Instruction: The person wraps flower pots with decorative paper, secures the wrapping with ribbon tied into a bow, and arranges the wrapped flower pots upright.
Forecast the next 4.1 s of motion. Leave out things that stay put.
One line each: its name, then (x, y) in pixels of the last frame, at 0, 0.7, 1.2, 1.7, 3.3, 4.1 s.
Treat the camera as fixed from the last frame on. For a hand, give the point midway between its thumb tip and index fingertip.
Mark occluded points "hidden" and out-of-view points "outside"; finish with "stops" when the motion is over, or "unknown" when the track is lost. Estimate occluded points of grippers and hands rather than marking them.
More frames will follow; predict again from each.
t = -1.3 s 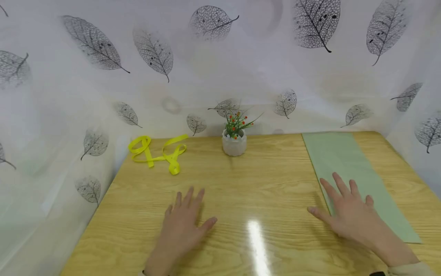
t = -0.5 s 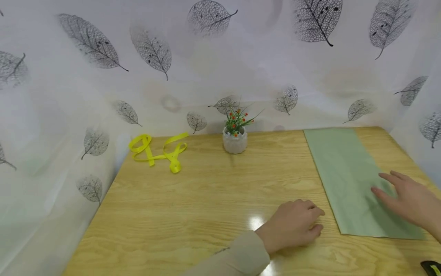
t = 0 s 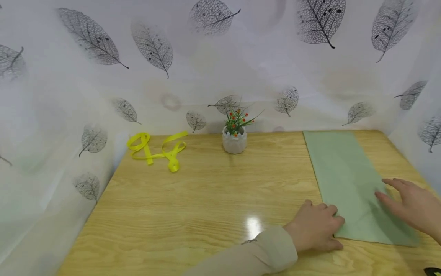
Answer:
green and peach wrapping paper: (349, 181) (328, 195) (312, 183) (305, 178) (306, 172) (314, 180)
left hand: (343, 239) (294, 240) (297, 238) (304, 240) (331, 217) (280, 201)
right hand: (382, 187) (369, 187) (362, 187) (360, 189) (348, 184) (355, 212)

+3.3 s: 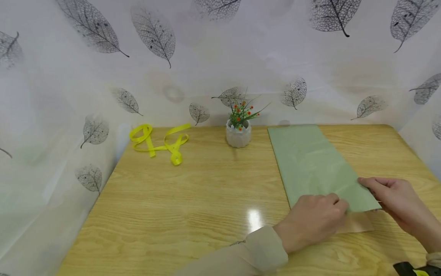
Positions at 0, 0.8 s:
green and peach wrapping paper: (314, 169) (321, 177)
left hand: (339, 216) (287, 199)
right hand: (357, 182) (363, 210)

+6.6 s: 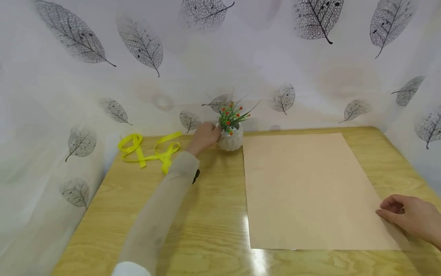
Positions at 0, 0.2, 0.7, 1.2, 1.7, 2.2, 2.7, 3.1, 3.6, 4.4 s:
white flower pot with orange flowers: (231, 136) (238, 137) (265, 146) (283, 153) (302, 160) (314, 166) (322, 172) stops
left hand: (219, 133) (227, 134) (253, 143) (271, 149) (289, 155) (301, 161) (308, 166) (306, 169) (280, 184) (262, 197)

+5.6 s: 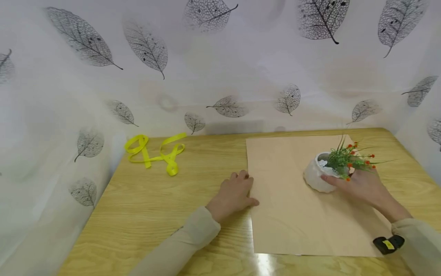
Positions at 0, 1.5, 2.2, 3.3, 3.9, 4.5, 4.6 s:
white flower pot with orange flowers: hidden (326, 171) (333, 170) (341, 174) (338, 174) stops
left hand: (255, 194) (318, 178) (324, 176) (330, 173) (328, 173) (254, 174) (250, 174)

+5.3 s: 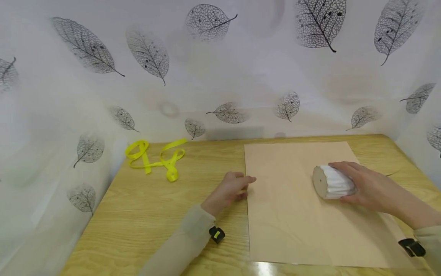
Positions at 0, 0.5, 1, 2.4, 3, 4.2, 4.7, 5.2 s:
green and peach wrapping paper: (314, 198) (314, 198) (311, 198) (253, 202) (252, 201) hidden hidden (263, 203)
white flower pot with orange flowers: (336, 182) (336, 182) (333, 182) (272, 183) stops
left hand: (253, 180) (250, 172) (247, 186) (196, 182) (197, 182) unknown
right hand: (336, 183) (336, 183) (332, 183) (271, 181) (270, 180) (274, 182) stops

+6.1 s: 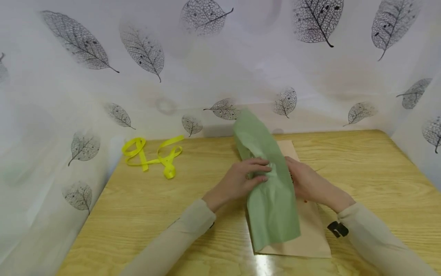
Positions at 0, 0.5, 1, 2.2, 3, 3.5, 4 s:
green and peach wrapping paper: (272, 192) (269, 193) (265, 200) (274, 195) (280, 194) (280, 194) (284, 196)
white flower pot with orange flowers: (278, 177) (282, 175) (270, 176) hidden hidden hidden (309, 171)
left hand: (270, 176) (269, 164) (244, 157) (276, 172) stops

